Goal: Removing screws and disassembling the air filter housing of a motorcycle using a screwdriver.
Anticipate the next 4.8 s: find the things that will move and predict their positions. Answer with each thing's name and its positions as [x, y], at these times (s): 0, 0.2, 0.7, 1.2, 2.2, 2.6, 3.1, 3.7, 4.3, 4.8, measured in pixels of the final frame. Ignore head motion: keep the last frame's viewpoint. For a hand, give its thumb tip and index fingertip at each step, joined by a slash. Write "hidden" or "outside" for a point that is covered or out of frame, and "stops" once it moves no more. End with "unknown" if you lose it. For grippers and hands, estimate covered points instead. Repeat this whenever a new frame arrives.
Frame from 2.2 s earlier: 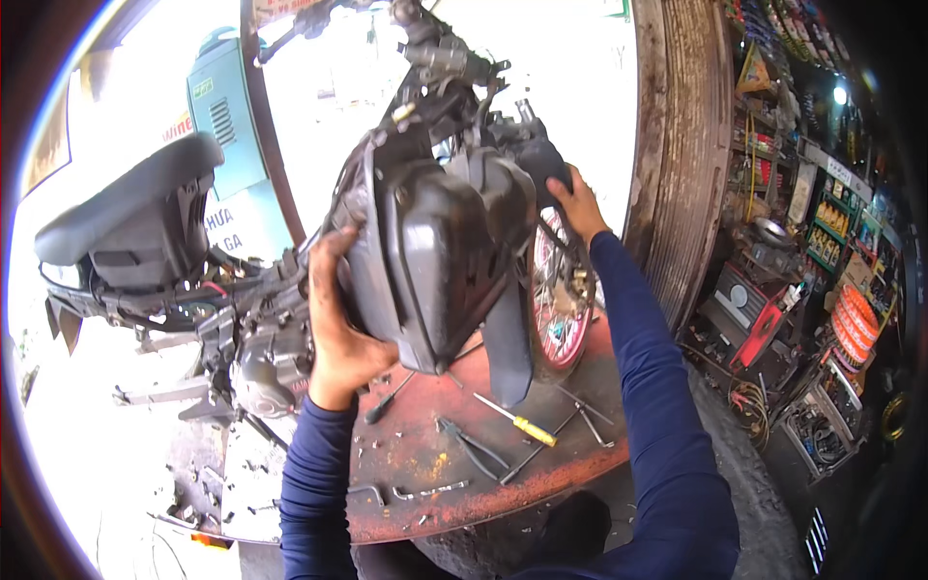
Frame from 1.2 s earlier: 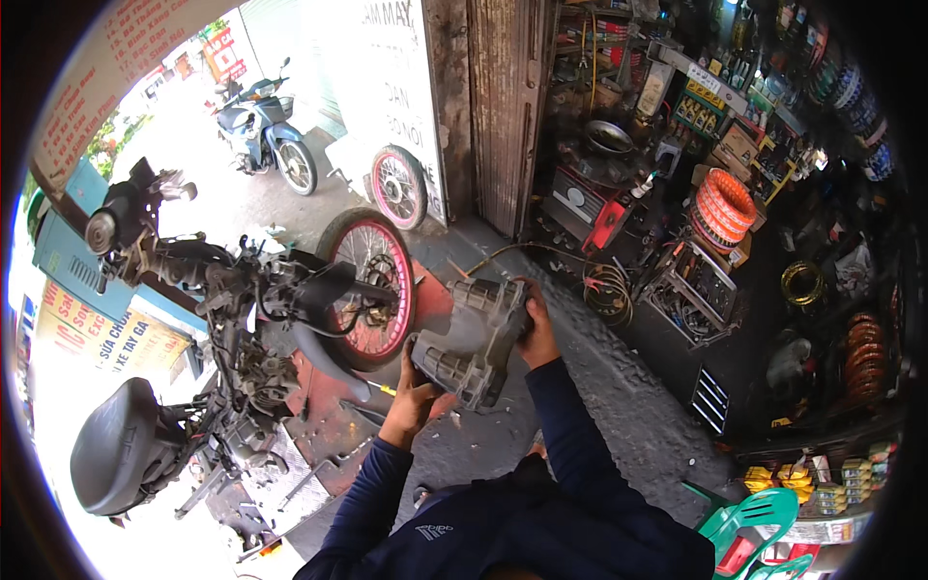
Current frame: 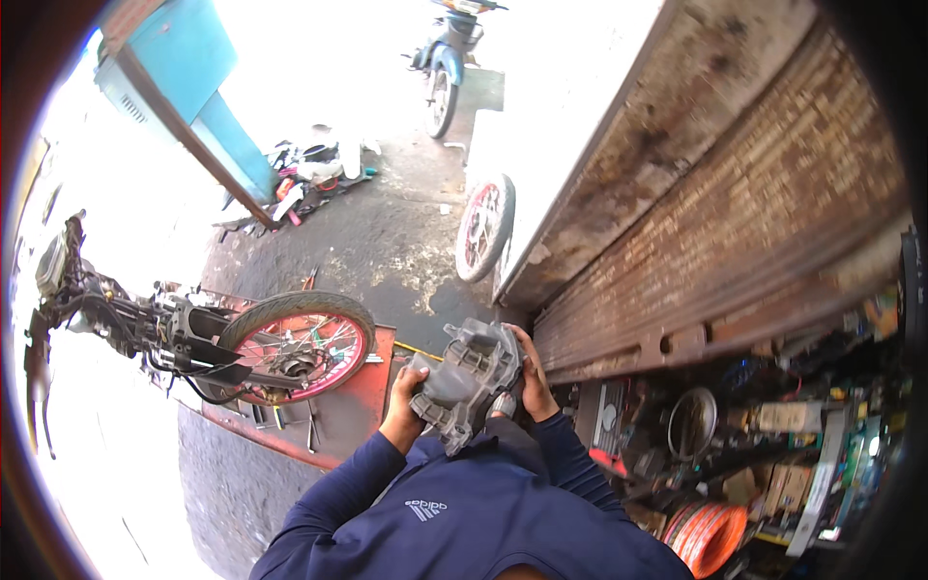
dark gray plastic air filter housing: [467, 380] [454, 321] [371, 202] [319, 199] [281, 190] [288, 211] [298, 226] [304, 249] [297, 235] [297, 235]
long black-handled screwdriver: hidden hidden [238, 342] [238, 342] [238, 342] [238, 342] [238, 342] [230, 362] [318, 205] [323, 200]
small orange-handled pliers: [312, 278] [312, 278] [312, 278] [312, 278] [312, 278] [308, 279] [325, 296] stops
left hand: [422, 368]/[430, 360] [408, 324]/[420, 320] [338, 229]/[356, 227] [310, 241]/[318, 240] [370, 163]/[372, 171] [329, 263]/[324, 263] [314, 293]/[312, 299] [241, 355]/[237, 365] [316, 212]/[314, 212] [326, 180]/[325, 179]
right hand: [530, 357]/[508, 327] [506, 276]/[480, 266] [395, 157]/[383, 171] [307, 168]/[306, 188] [286, 169]/[280, 187] [290, 188]/[282, 204] [298, 209]/[291, 222] [304, 239]/[296, 241] [330, 201]/[325, 210] [335, 201]/[338, 202]

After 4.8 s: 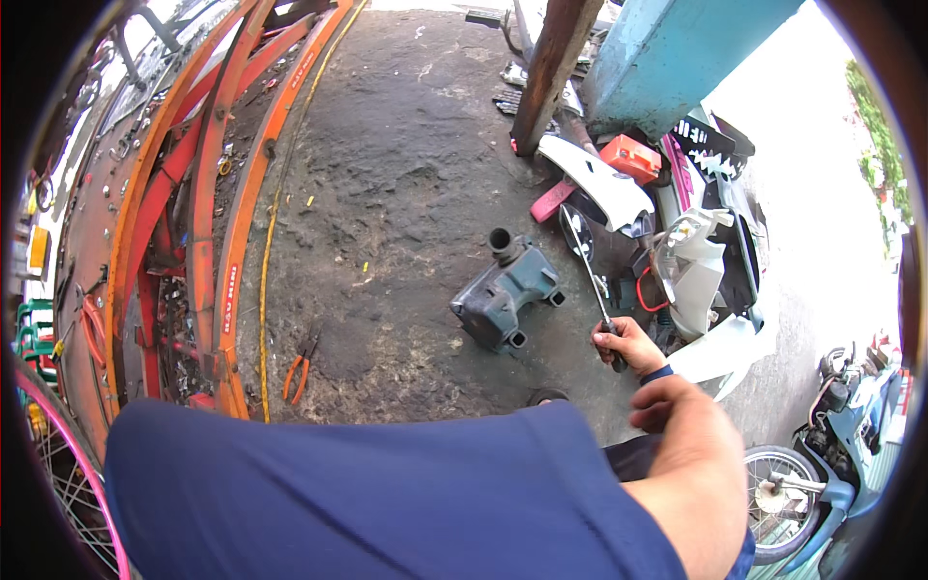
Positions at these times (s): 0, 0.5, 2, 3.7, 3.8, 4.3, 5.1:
dark gray plastic air filter housing: [506, 293] [486, 278] [433, 231] [440, 222] [446, 223] [443, 216] [428, 222]
long black-handled screwdriver: [599, 299] [569, 279] [497, 311] [519, 291] [527, 296] [523, 284] [522, 298]
left hand: [658, 467]/[664, 437] [483, 352]/[471, 299] [380, 217]/[388, 227] [403, 220]/[408, 222] [418, 228]/[407, 224] [414, 219]/[403, 215] [397, 229]/[397, 228]
right hand: [594, 337]/[594, 342] [555, 309]/[551, 310] [551, 358]/[539, 319] [590, 301]/[570, 293] [599, 304]/[578, 299] [585, 318]/[582, 306] [569, 322]/[564, 287]

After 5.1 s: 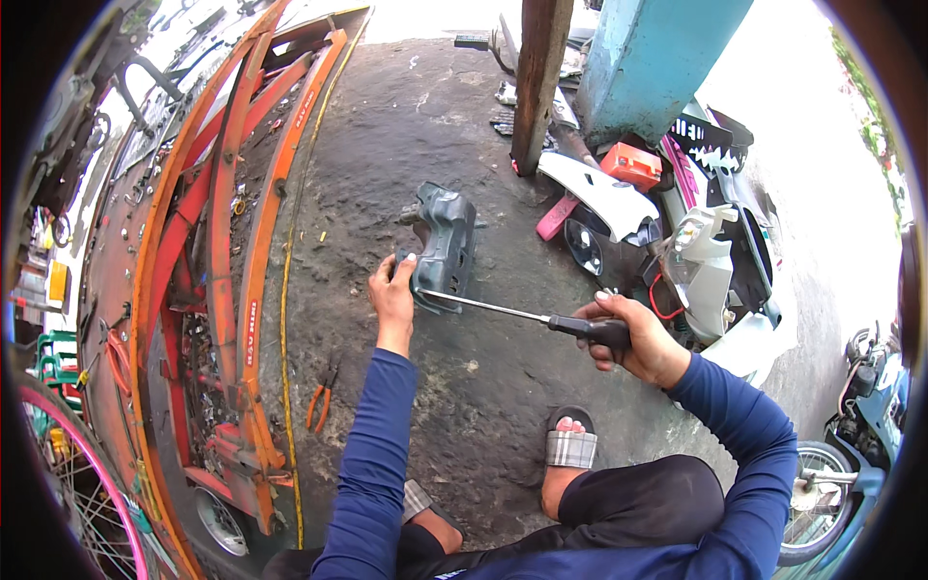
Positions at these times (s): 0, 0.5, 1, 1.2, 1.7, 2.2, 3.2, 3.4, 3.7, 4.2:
dark gray plastic air filter housing: [442, 248] [430, 261] [433, 276] [425, 277] [435, 275] [432, 276] [438, 273] [431, 274] [434, 300] [498, 326]
long black-handled screwdriver: [528, 315] [511, 312] [524, 322] [517, 311] [529, 310] [524, 314] [531, 309] [526, 304] [517, 333] [580, 322]
left hand: [411, 256]/[412, 255] [399, 278]/[403, 275] [411, 291]/[400, 289] [397, 287]/[393, 290] [411, 286]/[400, 289] [406, 290]/[400, 295] [414, 287]/[405, 289] [406, 287]/[397, 289] [418, 300]/[407, 318] [467, 323]/[467, 283]
right hand: [577, 335]/[571, 301] [586, 315]/[583, 301] [593, 317]/[592, 311] [597, 291]/[597, 299] [607, 297]/[601, 295] [605, 308]/[600, 293] [616, 278]/[606, 280] [606, 289]/[597, 289] [594, 304]/[590, 299] [610, 287]/[610, 283]

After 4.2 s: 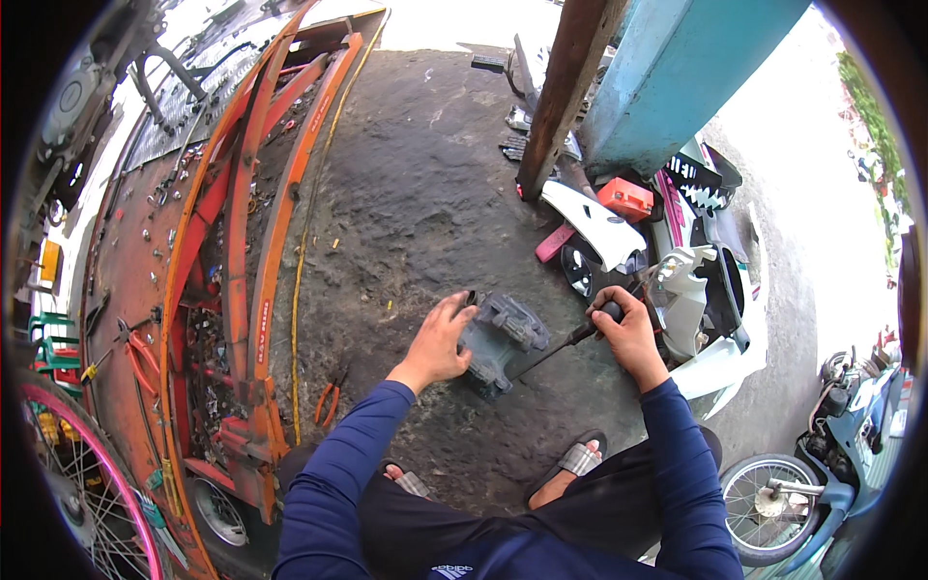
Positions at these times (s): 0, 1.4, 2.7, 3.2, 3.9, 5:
dark gray plastic air filter housing: [496, 341] [428, 276] [447, 291] [447, 293] [448, 300] [436, 292]
long black-handled screwdriver: [568, 342] [532, 258] [531, 262] [534, 263] [539, 273] [510, 279]
left hand: [469, 337]/[470, 302] [408, 250]/[404, 230] [448, 261]/[446, 244] [449, 261]/[447, 249] [447, 269]/[445, 253] [419, 261]/[419, 247]
right hand: [595, 314]/[596, 310] [613, 260]/[610, 257] [606, 265]/[601, 264] [609, 262]/[606, 259] [597, 269]/[598, 285] [563, 300]/[566, 285]

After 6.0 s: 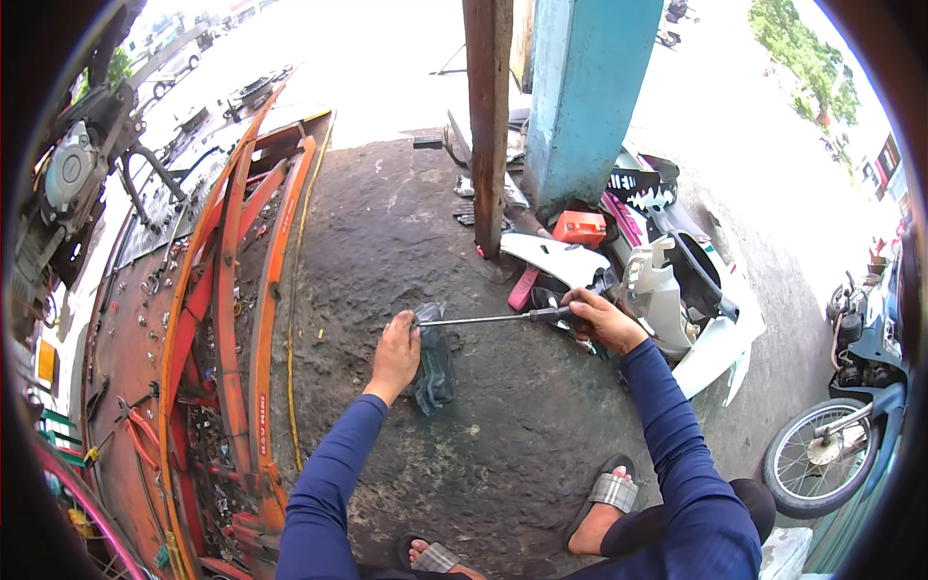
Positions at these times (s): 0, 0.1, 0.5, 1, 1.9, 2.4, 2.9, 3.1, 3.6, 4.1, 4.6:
long black-handled screwdriver: [505, 318] [502, 318] [507, 321] [505, 317] [501, 323] [503, 314] [504, 340] [492, 340] [479, 333] [474, 328] [484, 330]
left hand: [416, 330]/[412, 315] [416, 331]/[412, 316] [419, 329]/[416, 314] [415, 330]/[411, 315] [411, 339]/[408, 322] [413, 340]/[406, 317] [427, 347]/[409, 318] [425, 344]/[405, 317] [416, 339]/[397, 316] [421, 340]/[402, 314] [420, 348]/[402, 320]
right hand: [573, 303]/[564, 309] [573, 302]/[563, 306] [570, 304]/[567, 311] [560, 325]/[564, 315] [565, 304]/[562, 304] [563, 305]/[563, 302] [563, 346]/[553, 337] [548, 353]/[543, 332] [533, 338]/[527, 336] [528, 338]/[522, 317] [538, 334]/[529, 318]

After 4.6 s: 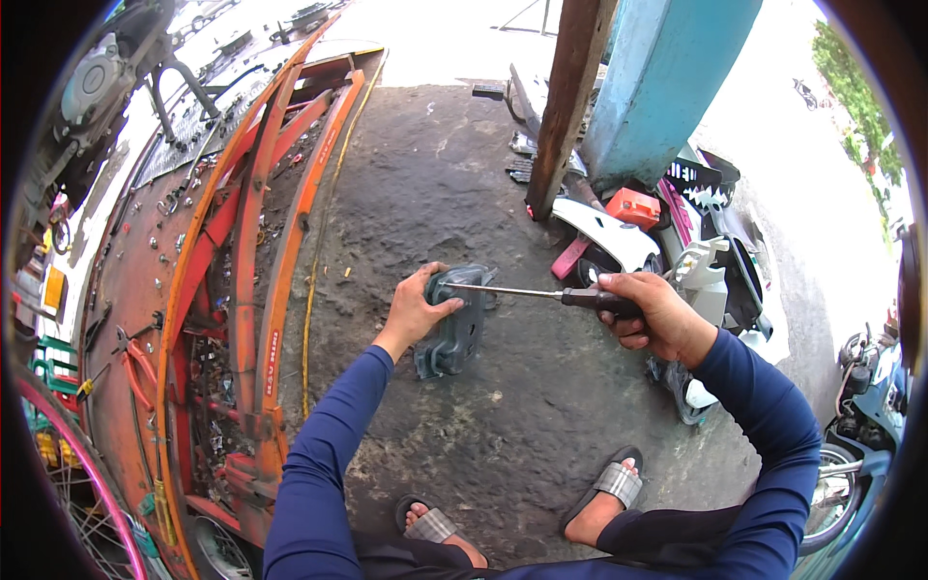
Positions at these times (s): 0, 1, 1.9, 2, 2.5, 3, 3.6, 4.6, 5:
dark gray plastic air filter housing: [452, 322] [455, 313] [448, 310] [449, 316] [449, 315] [443, 316] [414, 322] [435, 318] [442, 317]
long black-handled screwdriver: [539, 293] [539, 266] [573, 269] [570, 291] hidden hidden [499, 389] [527, 272] [522, 301]
left hand: [457, 300]/[443, 268] [438, 278]/[440, 268] [427, 279]/[425, 270] [432, 282]/[427, 276] [439, 294]/[440, 283] [440, 300]/[437, 286] [489, 298]/[487, 279] [428, 285]/[419, 278] [439, 292]/[418, 271]
right hand: [599, 308]/[590, 289] [609, 268]/[608, 253] [626, 230]/[630, 229] [572, 246]/[577, 244] [441, 324]/[475, 268] [433, 316]/[471, 274] [414, 345]/[425, 305] [583, 302]/[586, 301] [584, 311]/[588, 314]

